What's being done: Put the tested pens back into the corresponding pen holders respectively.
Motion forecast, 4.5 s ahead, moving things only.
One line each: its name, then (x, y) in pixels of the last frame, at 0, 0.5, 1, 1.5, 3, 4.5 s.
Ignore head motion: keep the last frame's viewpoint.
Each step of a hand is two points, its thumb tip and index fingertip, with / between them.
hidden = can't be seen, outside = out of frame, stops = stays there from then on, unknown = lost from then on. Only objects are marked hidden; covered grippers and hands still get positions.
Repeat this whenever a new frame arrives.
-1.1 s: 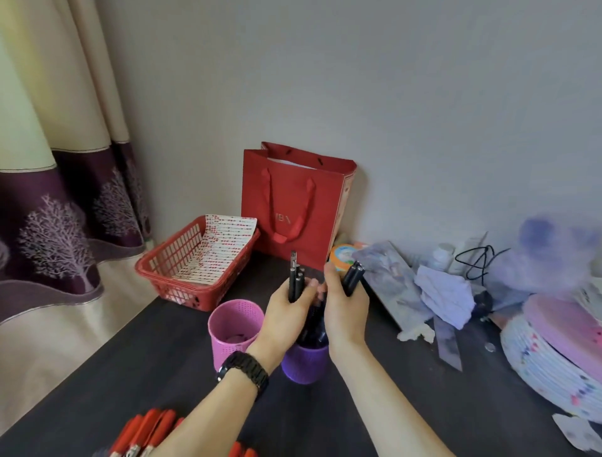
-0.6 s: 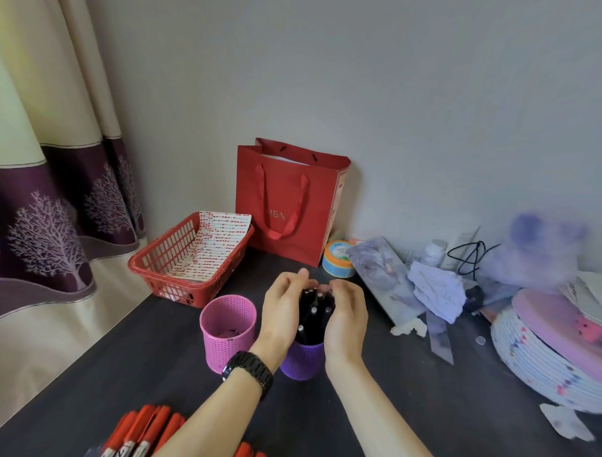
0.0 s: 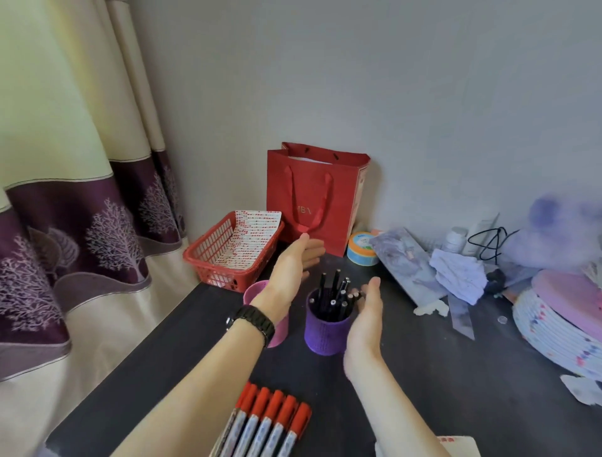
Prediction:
bunch of red-capped markers: (235, 429) (235, 429) (193, 432) (192, 439) (243, 384) (240, 279)
bunch of red-capped markers: (277, 433) (277, 433) (274, 430) (289, 427) (333, 377) (304, 273)
left hand: (302, 236)/(324, 243) (158, 366)/(183, 338) (167, 445)/(211, 428) (169, 438)/(228, 424) (269, 362)/(259, 369) (262, 267)/(264, 263)
right hand: (372, 280)/(359, 284) outside/(302, 408) outside/(226, 431) outside/(246, 441) (283, 372)/(293, 371) (260, 247)/(268, 247)

